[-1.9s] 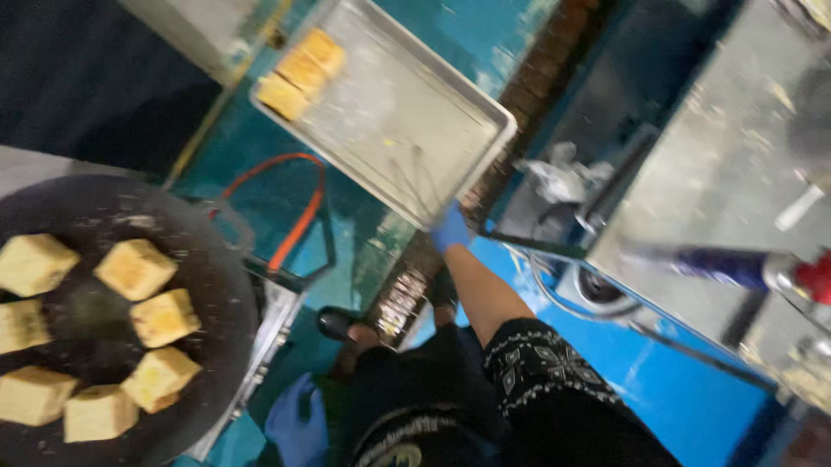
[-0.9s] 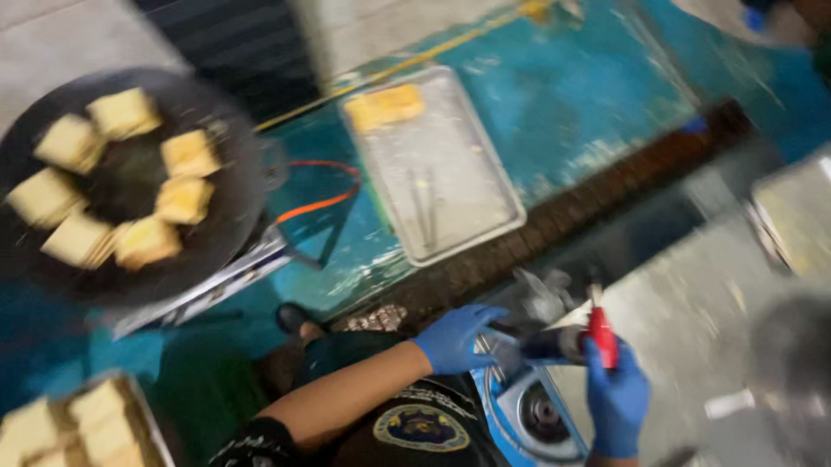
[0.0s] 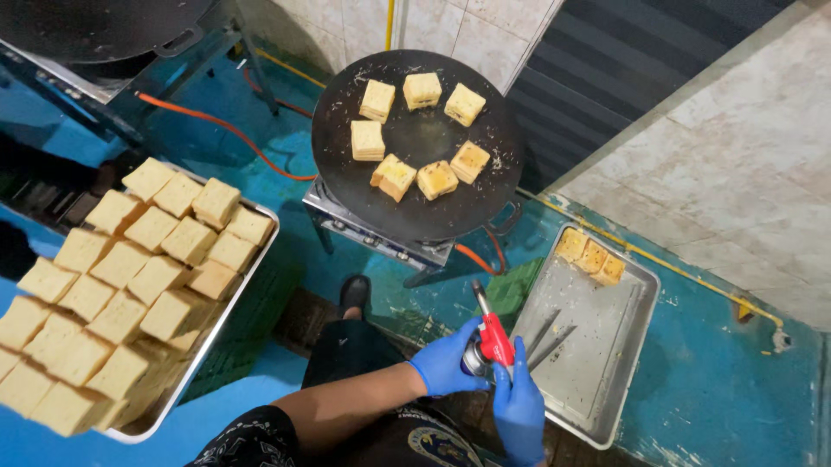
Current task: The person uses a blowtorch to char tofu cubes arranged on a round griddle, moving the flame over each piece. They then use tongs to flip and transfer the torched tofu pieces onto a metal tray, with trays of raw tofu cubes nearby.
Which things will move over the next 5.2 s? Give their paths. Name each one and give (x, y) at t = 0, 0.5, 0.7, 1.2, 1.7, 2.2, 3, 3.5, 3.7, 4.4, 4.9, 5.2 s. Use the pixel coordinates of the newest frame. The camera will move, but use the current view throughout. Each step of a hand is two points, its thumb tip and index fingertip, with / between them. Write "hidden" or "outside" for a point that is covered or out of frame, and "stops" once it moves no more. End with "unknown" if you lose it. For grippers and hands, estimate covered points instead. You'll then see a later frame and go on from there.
blowtorch with red head and blue gas can: (488, 350) (496, 304) (492, 280) (472, 251) (465, 234) (462, 215) (462, 225) (465, 226) (466, 228) (474, 228) (469, 234) (475, 227)
left hand: (484, 389)/(481, 317) (482, 318)/(500, 264) (481, 275)/(498, 218) (466, 222)/(457, 184) (355, 224)/(351, 239) (285, 293)/(277, 301) (295, 272)/(288, 278) (300, 275)/(292, 280) (307, 268)/(299, 271) stops
right hand: (501, 369)/(518, 344) (496, 305)/(525, 292) (490, 284)/(527, 274) (449, 260)/(482, 241) (449, 233)/(469, 204) (455, 222)/(469, 185) (461, 237)/(473, 197) (465, 236)/(480, 198) (466, 238)/(481, 199) (473, 238)/(490, 200) (470, 242)/(483, 204) (473, 237)/(492, 202)

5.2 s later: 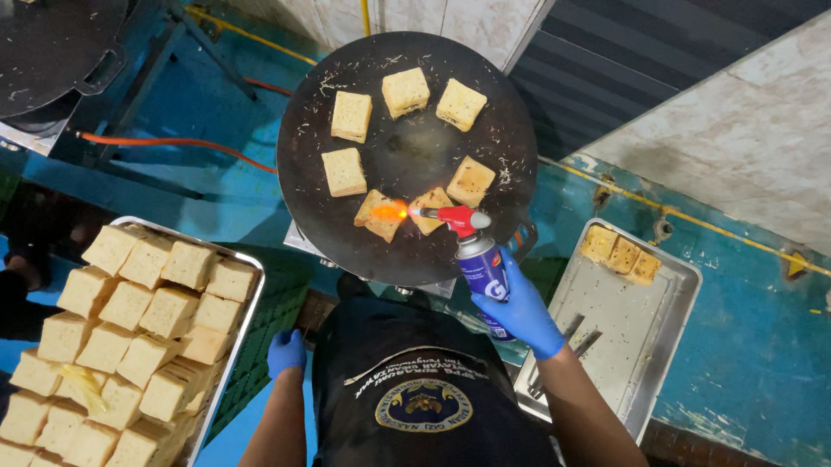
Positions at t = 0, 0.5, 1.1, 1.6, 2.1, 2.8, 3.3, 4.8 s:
blowtorch with red head and blue gas can: (480, 263) (478, 284) (506, 260) (497, 272) (492, 292) (498, 296) (495, 302) (494, 307)
left hand: (299, 321)/(291, 323) (300, 315)/(290, 317) (299, 315)/(293, 317) (300, 312)/(293, 313) (303, 307)/(294, 307) (304, 303)/(294, 302) (305, 301)/(293, 299) (306, 297)/(296, 294)
right hand: (476, 300)/(498, 248) (473, 318)/(491, 266) (491, 289)/(521, 245) (483, 302)/(514, 255) (482, 322)/(510, 272) (486, 328)/(517, 277) (483, 334)/(512, 281) (480, 335)/(512, 291)

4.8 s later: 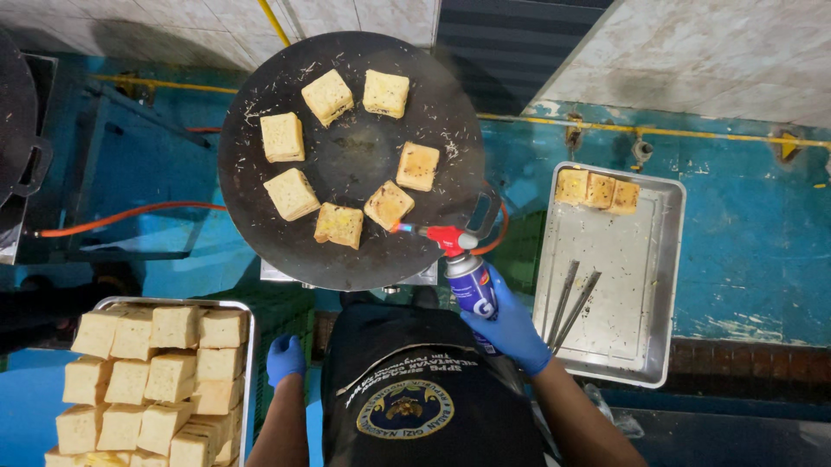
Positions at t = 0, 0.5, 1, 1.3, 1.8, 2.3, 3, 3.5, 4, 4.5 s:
blowtorch with red head and blue gas can: (470, 283) (470, 236) (474, 217) (477, 229) (487, 222) (494, 214) (501, 224) (499, 233) (504, 216) (497, 247)
left hand: (296, 324)/(286, 324) (292, 328)/(283, 329) (290, 338)/(282, 341) (291, 332)/(283, 333) (291, 330)/(282, 331) (293, 333)/(285, 334) (296, 323)/(286, 324) stops
right hand: (463, 314)/(483, 262) (462, 266)/(486, 213) (466, 246)/(490, 194) (469, 260)/(488, 208) (476, 252)/(500, 200) (483, 244)/(508, 192) (492, 255)/(518, 204) (491, 263)/(515, 212) (492, 242)/(519, 196) (486, 276)/(512, 228)

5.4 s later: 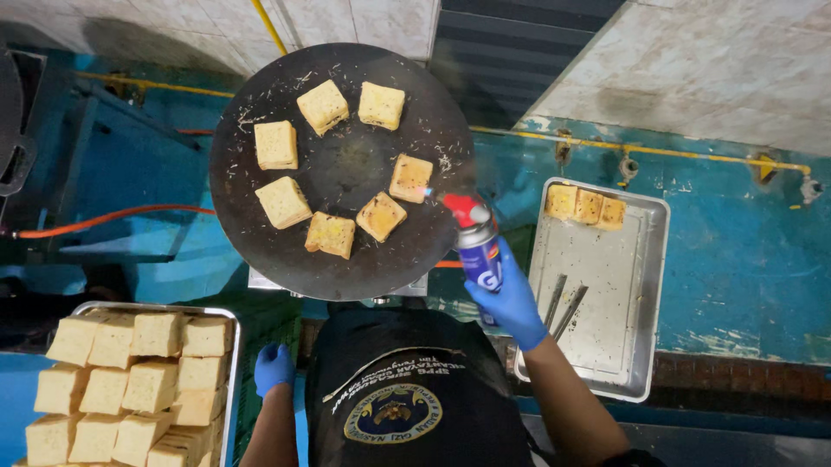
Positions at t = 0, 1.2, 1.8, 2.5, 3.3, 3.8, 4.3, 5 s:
blowtorch with red head and blue gas can: (479, 254) (480, 219) (488, 239) (459, 201) (425, 163) (396, 155) (423, 154) (419, 171)
left hand: (284, 333)/(273, 332) (277, 347)/(266, 349) (280, 335)/(269, 335) (262, 339)/(253, 341) (226, 301)/(225, 294) (217, 288)/(217, 276) stops
right hand: (467, 284)/(492, 234) (471, 246)/(492, 204) (479, 267)/(497, 224) (450, 228)/(471, 186) (406, 186)/(442, 150) (377, 180)/(414, 145) (401, 173)/(445, 143) (398, 189)/(441, 161)

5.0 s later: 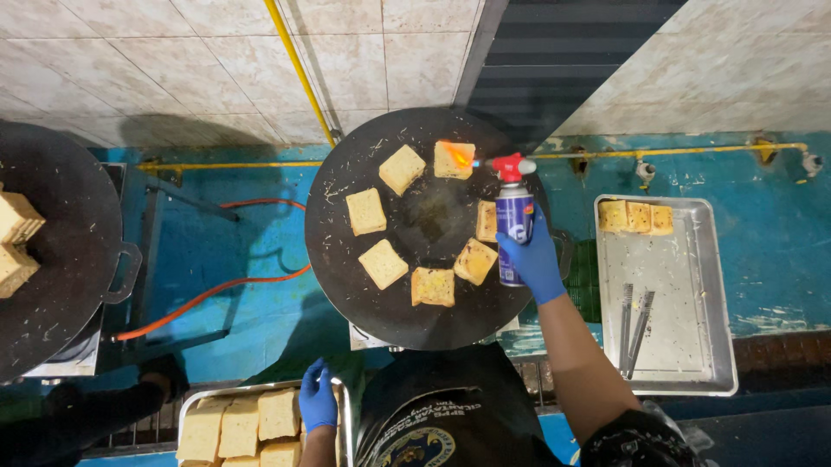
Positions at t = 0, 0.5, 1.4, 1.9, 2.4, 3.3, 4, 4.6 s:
blowtorch with red head and blue gas can: (514, 215) (478, 224) (471, 218) (468, 198) (464, 201) (478, 214) (440, 236) (452, 252)
left hand: (327, 360)/(322, 349) (321, 373)/(316, 360) (328, 380)/(323, 366) stops
right hand: (500, 236)/(532, 203) (466, 249)/(490, 206) (465, 243)/(479, 200) (461, 224)/(478, 181) (458, 228)/(473, 184) (469, 240)/(485, 199) (438, 263)/(446, 214) (451, 279)/(459, 228)

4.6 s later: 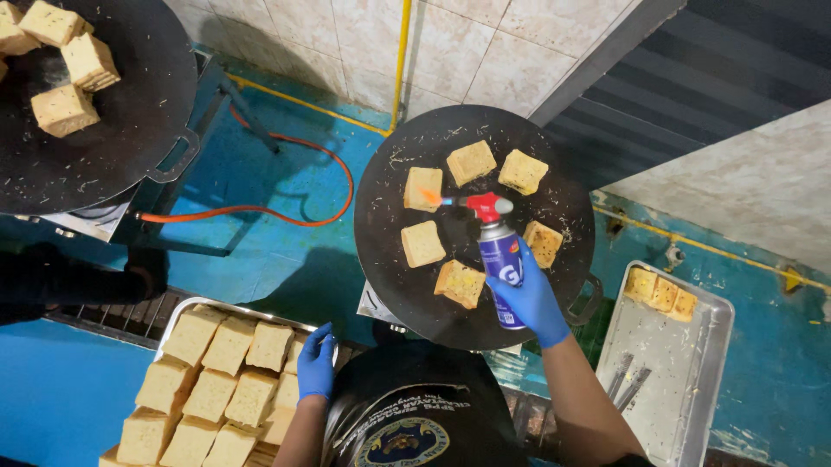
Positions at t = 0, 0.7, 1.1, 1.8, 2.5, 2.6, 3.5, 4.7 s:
blowtorch with red head and blue gas can: (500, 256) (488, 243) (489, 240) (485, 244) (480, 270) (484, 285) (483, 309) (500, 291)
left hand: (333, 330)/(331, 316) (332, 334)/(329, 319) (333, 331)/(332, 318) (335, 335)/(333, 323) (351, 323)/(350, 310) (356, 321)/(356, 309) (366, 309)/(366, 299) (376, 300)/(377, 290)
right hand: (490, 280)/(514, 236) (478, 269)/(500, 224) (481, 267)/(502, 223) (478, 271)/(495, 225) (473, 297)/(493, 246) (480, 314)/(499, 264) (480, 341)/(495, 285) (493, 323)/(515, 272)

